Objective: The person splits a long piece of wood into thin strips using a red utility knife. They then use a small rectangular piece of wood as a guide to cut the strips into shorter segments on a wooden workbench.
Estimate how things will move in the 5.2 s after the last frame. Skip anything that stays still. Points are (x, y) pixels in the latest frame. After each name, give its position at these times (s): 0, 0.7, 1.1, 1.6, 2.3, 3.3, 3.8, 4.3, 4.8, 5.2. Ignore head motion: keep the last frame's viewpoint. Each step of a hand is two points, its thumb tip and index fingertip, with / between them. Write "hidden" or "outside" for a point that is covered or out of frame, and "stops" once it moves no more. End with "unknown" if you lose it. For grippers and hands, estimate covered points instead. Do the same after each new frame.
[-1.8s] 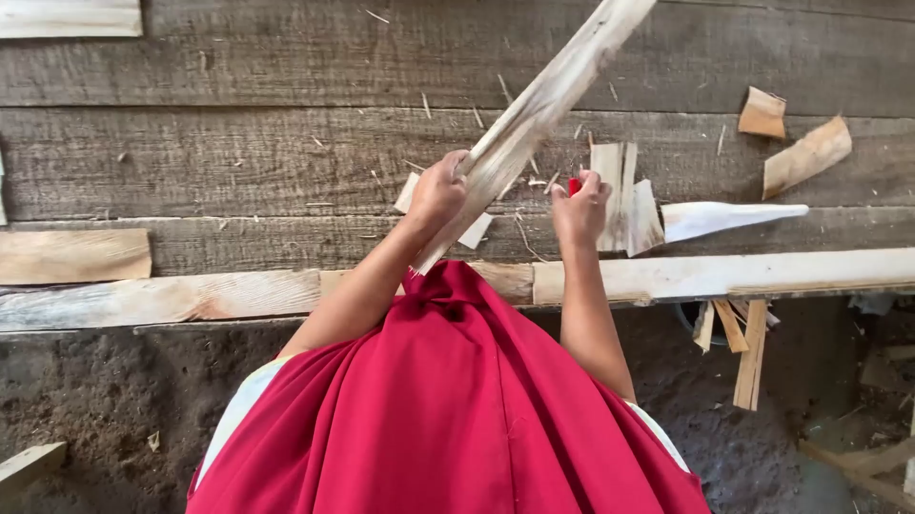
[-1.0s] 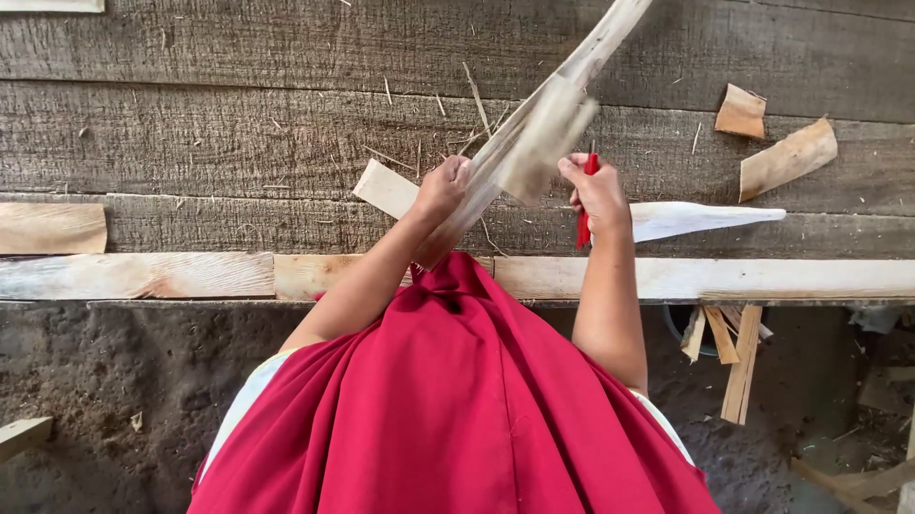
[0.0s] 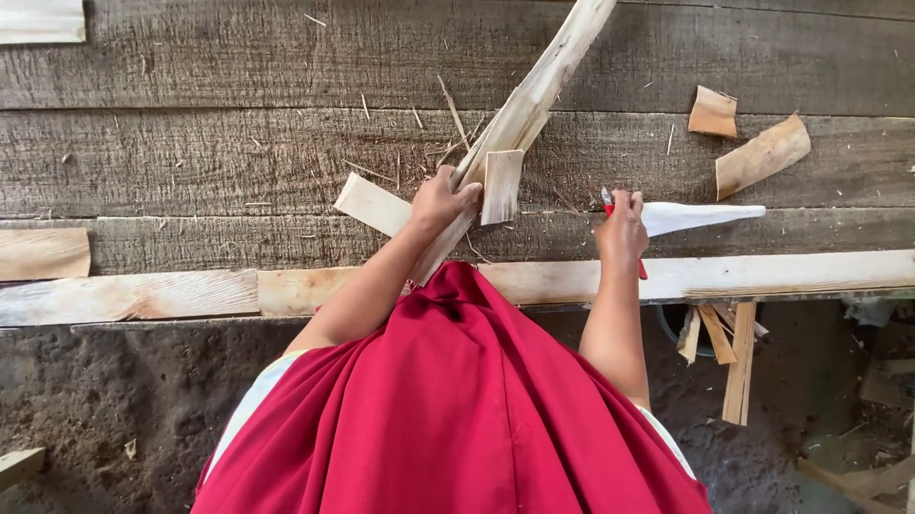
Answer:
red utility knife: (620, 228) (559, 192) (509, 203) (593, 195) stops
long weathered veneer offcut: (520, 117) (522, 118) (528, 120) (452, 102) (318, 95) (351, 59) (346, 62) (376, 97) (379, 106) (400, 96)
split rectangular veneer piece: (512, 131) (514, 135) (524, 136) (446, 120) (313, 114) (336, 93) (333, 90) (360, 121) (365, 133) (386, 115)
small pale veneer piece: (502, 187) (510, 188) (530, 169) (506, 183) stops
tapered white veneer strip: (696, 216) (626, 128) (468, 124) (385, 103) (249, 114) (261, 70) (262, 67) (302, 89) (306, 106) (322, 117)
rectangular wooden guide block: (377, 207) (377, 207) (377, 207) (377, 207) (383, 216) (400, 256) stops
bunch of thin wood splinters: (455, 128) (455, 128) (455, 128) (455, 128) (455, 128) (455, 128) (455, 128) (400, 147) (437, 135) (323, 119)
left hand: (479, 187)/(460, 177) (484, 186)/(471, 182) (493, 185)/(478, 176) (423, 169)/(406, 161) (303, 159)/(291, 155) (299, 159)/(290, 147) (307, 146)/(297, 137) (331, 169)/(318, 160) (336, 183)/(324, 172) (350, 186)/(346, 176)
right hand: (602, 230)/(612, 200) (560, 190)/(560, 186) (496, 200)/(499, 191) (522, 198)/(523, 166) (403, 230)/(409, 218) (370, 166)/(368, 139) (463, 133)/(482, 113) (417, 171)/(427, 163) (447, 159)/(450, 150) (359, 148)/(355, 133)

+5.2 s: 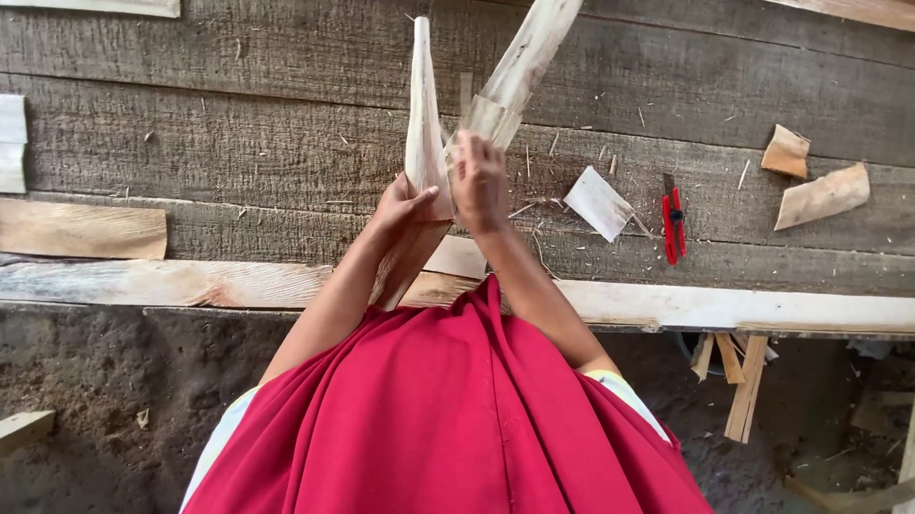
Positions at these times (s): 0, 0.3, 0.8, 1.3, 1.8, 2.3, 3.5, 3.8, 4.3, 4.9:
long weathered veneer offcut: (500, 107) (511, 127) (519, 119) (535, 124) (565, 113) (545, 111) (543, 100) (538, 97) (533, 102) (524, 115)
split rectangular veneer piece: (489, 126) (494, 159) (502, 149) (516, 158) (545, 141) (529, 135) (527, 129) (523, 130) (519, 136) (510, 146)
small pale veneer piece: (599, 203) (599, 203) (599, 203) (588, 195) (503, 182) (490, 175) (489, 170) (485, 172) (481, 174) (473, 181)
tapered white veneer strip: (423, 121) (439, 131) (448, 119) (464, 124) (481, 114) (463, 100) (464, 88) (459, 92) (456, 98) (453, 109)
bunch of thin wood splinters: (463, 136) (467, 176) (479, 161) (489, 166) hidden hidden hidden hidden hidden hidden
left hand: (440, 192)/(431, 180) (456, 203)/(444, 190) (470, 195)/(454, 177) (467, 201)/(454, 188) (484, 201)/(479, 186) (477, 194)/(464, 172) (475, 191)/(464, 167) (476, 192)/(462, 169) (471, 196)/(455, 172) (464, 200)/(449, 178)
right hand: (458, 157)/(459, 142) (547, 162)/(541, 144) (543, 220)/(536, 213) (589, 219)/(612, 176) (521, 195)/(538, 173) (556, 156)/(582, 135) (515, 207)/(507, 201) (528, 181)/(543, 156) (518, 214)/(515, 214) (549, 189)/(547, 192)

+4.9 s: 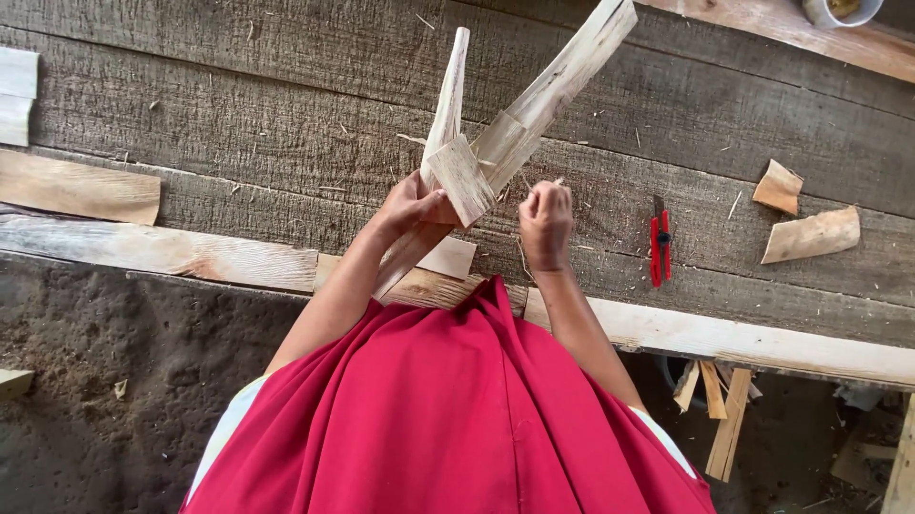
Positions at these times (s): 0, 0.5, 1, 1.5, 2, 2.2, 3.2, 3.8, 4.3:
long weathered veneer offcut: (518, 121) (521, 112) (528, 114) (525, 122) (520, 122) (487, 98) (461, 90) (501, 108) (519, 115)
split rectangular veneer piece: (502, 150) (504, 141) (511, 140) (507, 151) (501, 147) (473, 129) (446, 125) (485, 131) (506, 139)
small pale veneer piece: (460, 180) (465, 176) (467, 175) (467, 184) (458, 186) (432, 170) (407, 166) (437, 178) (470, 180)
tapered white veneer strip: (449, 109) (447, 102) (451, 100) (451, 112) (446, 113) (408, 95) (381, 96) (423, 102) (445, 107)
bunch of thin wood splinters: hidden (471, 166) (473, 167) (473, 174) (471, 179) (446, 164) (420, 159) (443, 161) (482, 173)
left hand: (451, 198)/(440, 176) (460, 194)/(445, 170) (457, 193)/(449, 176) (459, 202)/(444, 178) (452, 201)/(441, 178) (422, 190)/(414, 172) (399, 188)/(392, 169) (436, 193)/(425, 170) (459, 200)/(450, 181)
right hand: (537, 197)/(534, 199) (557, 191)/(556, 182) (521, 252)/(515, 242) (528, 246)/(518, 244) (517, 163)/(509, 157) (518, 198)/(501, 172) (493, 172)/(490, 164) (465, 168)/(460, 168) (518, 235)/(522, 228)

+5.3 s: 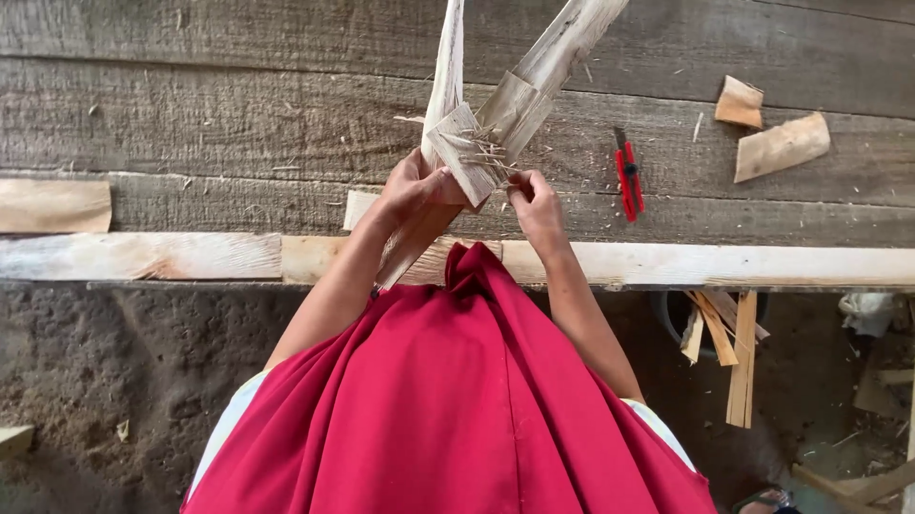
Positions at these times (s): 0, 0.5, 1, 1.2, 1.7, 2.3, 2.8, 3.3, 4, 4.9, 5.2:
long weathered veneer offcut: (526, 86) (603, 81) (634, 83) (652, 97) (718, 79) (647, 76) (643, 58) (659, 56) (685, 118) (808, 157) (911, 201)
split rectangular veneer piece: (510, 113) (616, 105) (670, 105) (696, 115) hidden hidden hidden hidden hidden hidden hidden
small pale veneer piece: (463, 154) (560, 147) (625, 145) (649, 153) (664, 137) hidden hidden hidden hidden hidden hidden
tapered white veneer strip: (448, 74) (553, 63) (613, 69) (642, 81) (676, 80) (632, 60) (634, 54) (640, 57) (687, 97) (847, 132) outside
curved tan veneer piece: (782, 147) (782, 147) (782, 147) (784, 142) (783, 95) (664, 108) (669, 102) (674, 108) (696, 160) (863, 180) outside
small orange-brown veneer piece: (739, 103) (739, 103) (739, 103) (739, 103) (739, 103) (739, 103) (757, 63) (667, 119) (684, 174) (818, 212) outside
bunch of thin wood splinters: (483, 151) (581, 142) (639, 141) (666, 150) (671, 135) hidden hidden hidden hidden hidden hidden
left hand: (450, 172)/(438, 151) (554, 160)/(540, 146) (623, 159)/(598, 144) (651, 165)/(625, 151) (659, 166)/(644, 154) (633, 151)/(625, 132) (638, 149)/(629, 128) (644, 147)/(637, 134) (660, 182)/(646, 156) (806, 240)/(783, 180) (911, 283)/(889, 227)
right hand: (510, 193)/(509, 181) (631, 168)/(634, 161) (712, 153)/(763, 136) (719, 158)/(763, 139) (719, 179)/(749, 141) (716, 152)/(721, 135) (742, 130)/(760, 96) (711, 125)/(719, 121) (686, 188)/(695, 177) (816, 226)/(837, 212) outside

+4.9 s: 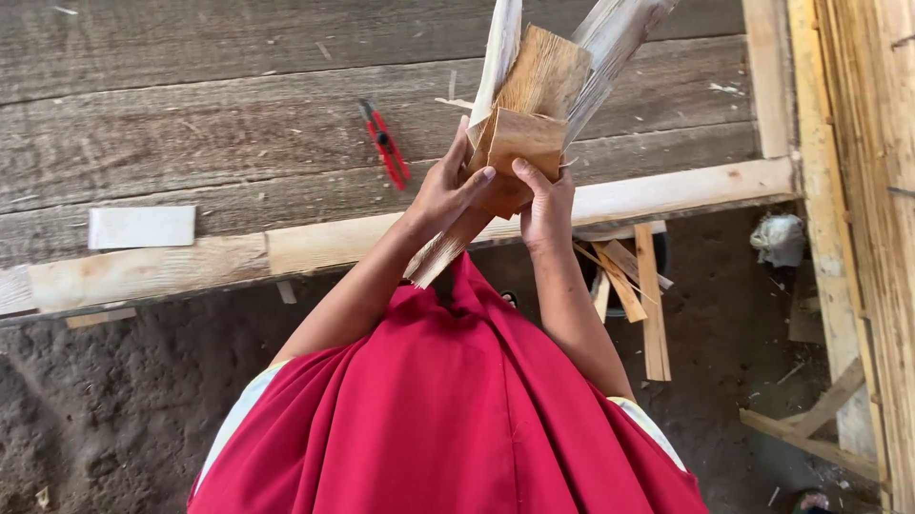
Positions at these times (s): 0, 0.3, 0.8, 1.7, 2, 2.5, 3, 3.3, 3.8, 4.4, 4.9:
long weathered veneer offcut: (583, 97) (698, 122) (798, 236) (706, 251) (706, 251) (706, 251) hidden hidden hidden hidden hidden
tapered white veneer strip: (497, 57) (667, 87) (800, 193) hidden hidden hidden hidden hidden hidden hidden hidden
curved tan veneer piece: (533, 103) (687, 140) (801, 238) hidden hidden hidden hidden hidden hidden hidden hidden
small orange-brown veneer piece: (525, 144) (660, 181) (757, 261) hidden hidden hidden hidden hidden hidden hidden hidden
left hand: (494, 172)/(469, 118) (636, 198)/(613, 147) (737, 260)/(727, 220) (718, 263)/(715, 258) (693, 228)/(694, 223) (578, 111)/(584, 110) outside outside outside outside outside
right hand: (515, 157)/(542, 140) (655, 193)/(689, 177) (757, 261)/(778, 266) (785, 272)/(792, 270) (731, 222)/(734, 216) (571, 101)/(572, 98) outside outside outside outside outside

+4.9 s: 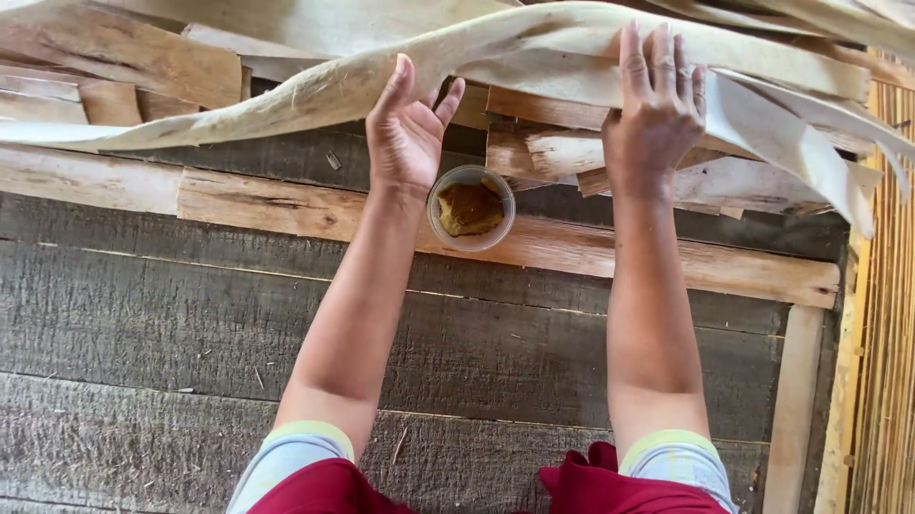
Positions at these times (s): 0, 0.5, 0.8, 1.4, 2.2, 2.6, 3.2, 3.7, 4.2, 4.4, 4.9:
red utility knife: (297, 492) (297, 492) (297, 492) (297, 492) (297, 492) (297, 492) (297, 492) (297, 492) (277, 467) (220, 499) (230, 397)
long twisted veneer strip: (415, 63) (399, 255) (366, 387) (367, 383) (432, 498) (410, 445) (410, 424) (406, 425) (352, 451) (356, 442) (364, 464)
long wide pale veneer strip: (500, 69) (348, 205) (309, 341) (297, 428) stops
long white veneer strip: hidden (460, 129) (460, 129) (495, 243) (439, 413) (396, 378) (409, 355) (395, 334) stops
long brownish veneer strip: hidden (27, 457) (27, 457) (27, 457) (27, 457) (27, 457) (27, 457) (27, 457) (27, 457) (27, 457) (76, 426)
left hand: (414, 68)/(417, 50) (359, 267)/(377, 242) (332, 414)/(342, 389) (345, 414)/(355, 393) (366, 505)/(383, 469) (356, 472)/(383, 459) (368, 475)/(376, 451) (298, 507)/(303, 479) (161, 447)/(145, 437) (190, 437)/(174, 423) (185, 441)/(184, 436)
right hand: (648, 85)/(633, 23) (647, 301)/(628, 247) (523, 445)/(537, 404) (517, 297)/(548, 259) outside/(571, 489) (515, 449)/(516, 411) (474, 449)/(482, 444) outside/(329, 495) (283, 485)/(301, 456) (205, 500)/(226, 485) (217, 357)/(233, 355)

